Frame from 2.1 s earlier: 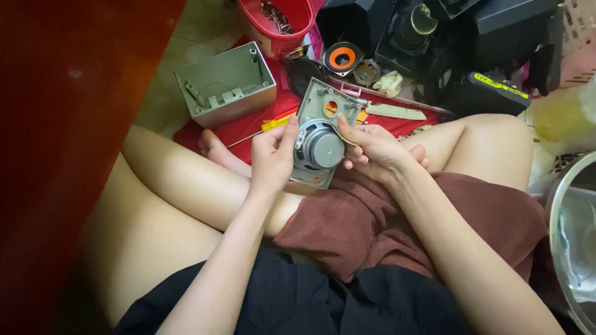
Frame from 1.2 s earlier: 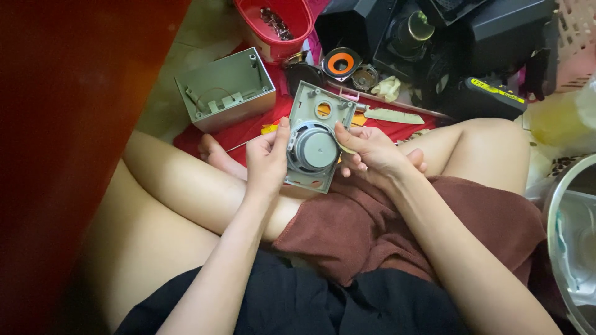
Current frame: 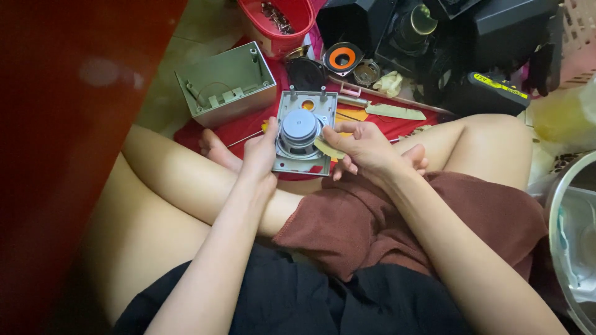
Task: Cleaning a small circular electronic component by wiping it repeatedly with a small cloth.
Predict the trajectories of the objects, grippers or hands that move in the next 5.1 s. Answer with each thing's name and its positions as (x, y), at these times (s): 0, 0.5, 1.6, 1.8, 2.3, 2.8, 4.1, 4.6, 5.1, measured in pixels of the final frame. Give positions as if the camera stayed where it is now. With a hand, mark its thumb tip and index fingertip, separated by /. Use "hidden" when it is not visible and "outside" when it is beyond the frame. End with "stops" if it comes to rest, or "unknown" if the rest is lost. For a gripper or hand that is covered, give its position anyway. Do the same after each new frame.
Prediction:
gray speaker panel with round driver: (304, 132) (305, 132) (301, 129) (301, 128) (307, 128) (330, 156) (330, 159) stops
small yellowish cloth: (328, 149) (325, 153) (324, 168) (323, 173) (352, 116) (319, 165) (329, 172) stops
left hand: (272, 118)/(284, 133) (271, 118)/(283, 132) (268, 117)/(278, 129) (268, 118)/(278, 129) (277, 117)/(290, 129) (313, 133)/(305, 150) (319, 139)/(303, 148) stops
right hand: (325, 125)/(326, 135) (320, 128)/(321, 135) (320, 148)/(322, 137) (315, 153)/(317, 138) (356, 121)/(365, 104) (320, 161)/(324, 170) (330, 166)/(335, 165) (332, 167)/(338, 167) (334, 163)/(338, 165)

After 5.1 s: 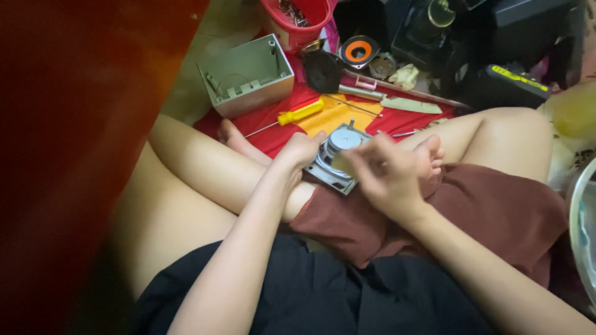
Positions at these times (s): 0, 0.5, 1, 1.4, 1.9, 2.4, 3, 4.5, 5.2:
gray speaker panel with round driver: (340, 154) (340, 152) (355, 143) (348, 121) (337, 38) (339, 39) (379, 39) (365, 66) (365, 61)
small yellowish cloth: (341, 163) (345, 159) (473, 112) (518, 130) (524, 114) (524, 106) (445, 58) (390, 76) (389, 69)
left hand: (332, 132)/(314, 142) (333, 130)/(317, 141) (367, 109)/(344, 127) (385, 103)/(362, 101) (358, 37)/(327, 8) (363, 40)/(330, 11) (390, 27)/(357, 36) (378, 63)/(359, 60) (373, 60)/(356, 61)
right hand: (348, 154)/(352, 155) (350, 148)/(355, 146) (492, 99)/(498, 102) (535, 116)/(542, 119) (539, 105)/(543, 111) (542, 96)/(547, 104) (468, 54)/(472, 51) (405, 74)/(414, 77) (404, 69)/(411, 72)

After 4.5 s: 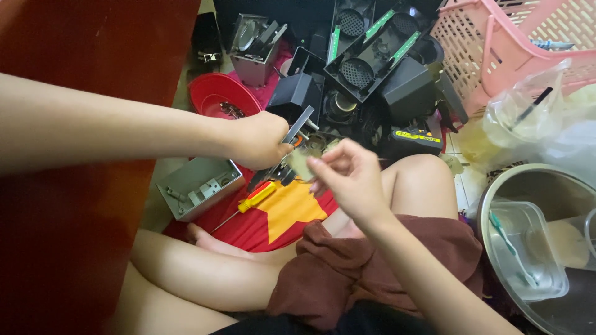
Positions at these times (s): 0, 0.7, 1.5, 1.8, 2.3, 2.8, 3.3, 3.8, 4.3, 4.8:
gray speaker panel with round driver: (282, 153) (281, 151) (279, 148) (278, 152) (279, 161) (280, 160) (278, 163) (283, 163) (264, 131) (246, 144)
small yellowish cloth: (302, 164) (299, 159) (291, 172) (294, 169) (295, 168) (298, 165) (313, 159) (304, 166) (325, 154) (337, 154)
left hand: (292, 150)/(277, 148) (286, 151)/(274, 150) (288, 147)/(272, 149) (286, 151)/(271, 149) (287, 158)/(275, 157) (286, 158)/(272, 157) (284, 157)/(274, 156) (287, 161)/(273, 159) (265, 125)/(246, 128) (247, 133)/(230, 137)
right hand: (312, 161)/(322, 160) (310, 157)/(317, 157) (302, 167)/(307, 164) (307, 164)/(313, 162) (306, 163)/(312, 161) (311, 158)/(315, 157) (325, 152)/(331, 155) (310, 160)/(318, 164) (335, 149)/(342, 153) (348, 146)/(356, 151)

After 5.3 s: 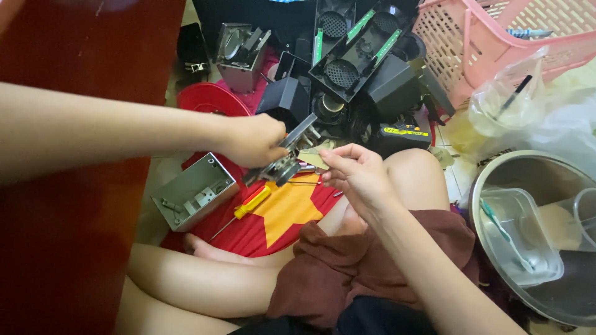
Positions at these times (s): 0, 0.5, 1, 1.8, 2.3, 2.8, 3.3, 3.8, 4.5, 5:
gray speaker panel with round driver: (282, 154) (281, 171) (239, 171) (263, 165) (281, 170) (249, 168) (267, 151) (263, 178) (232, 160) (282, 158)
small yellowish cloth: (315, 156) (309, 173) (315, 169) (320, 168) (306, 180) (318, 171) (321, 166) (288, 170) (310, 179) (321, 157)
left hand: (286, 161)/(270, 156) (285, 171)/(269, 171) (239, 174)/(219, 171) (266, 167)/(250, 165) (284, 176)/(268, 169) (248, 167)/(231, 165) (269, 148)/(253, 150) (265, 147)/(260, 155) (239, 139)/(229, 138) (291, 159)/(279, 153)
right hand: (323, 152)/(329, 155) (317, 173)/(322, 175) (320, 168)/(327, 169) (326, 166)/(332, 169) (311, 182)/(317, 187) (321, 169)/(324, 174) (325, 167)/(330, 171) (299, 161)/(305, 161) (316, 171)/(330, 163) (331, 150)/(340, 152)

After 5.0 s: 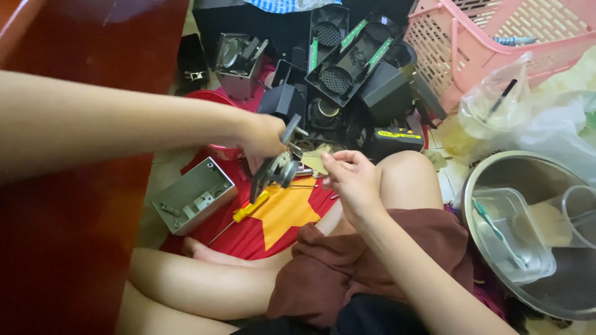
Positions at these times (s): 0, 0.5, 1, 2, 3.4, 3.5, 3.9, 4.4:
gray speaker panel with round driver: (277, 162) (289, 173) (293, 172) (263, 182) (290, 184) (293, 182) (284, 166) (278, 181)
small yellowish cloth: (316, 160) (314, 168) (321, 173) (298, 182) (318, 195) (322, 194) (301, 196) (312, 180)
left hand: (286, 162)/(275, 157) (297, 155)/(287, 152) (295, 155)/(291, 163) (270, 170)/(261, 171) (291, 173)/(282, 179) (290, 168)/(284, 177) (281, 152)/(274, 151) (288, 178)/(274, 173)
right hand: (325, 153)/(334, 155) (322, 162)/(331, 160) (324, 165)/(331, 166) (307, 172)/(317, 171) (315, 198)/(322, 193) (317, 201)/(321, 194) (304, 195)/(311, 190) (317, 176)/(331, 170)

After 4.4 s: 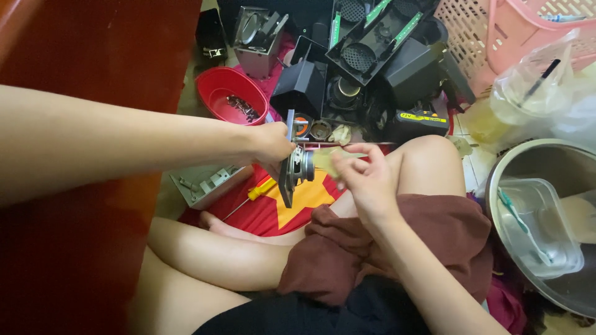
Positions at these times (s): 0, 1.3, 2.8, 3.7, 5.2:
gray speaker panel with round driver: (292, 160) (268, 131) (265, 128) (275, 153) (309, 168)
small yellowish cloth: (327, 160) (337, 163) (324, 149) (305, 150) (329, 189)
left hand: (302, 157)/(288, 153) (272, 125)/(253, 130) (269, 117)/(254, 125) (283, 131)/(278, 126) (311, 152)/(308, 153)
right hand: (332, 156)/(347, 150) (339, 160)/(355, 148) (327, 156)/(337, 153) (308, 158)/(316, 158) (336, 197)/(339, 193)

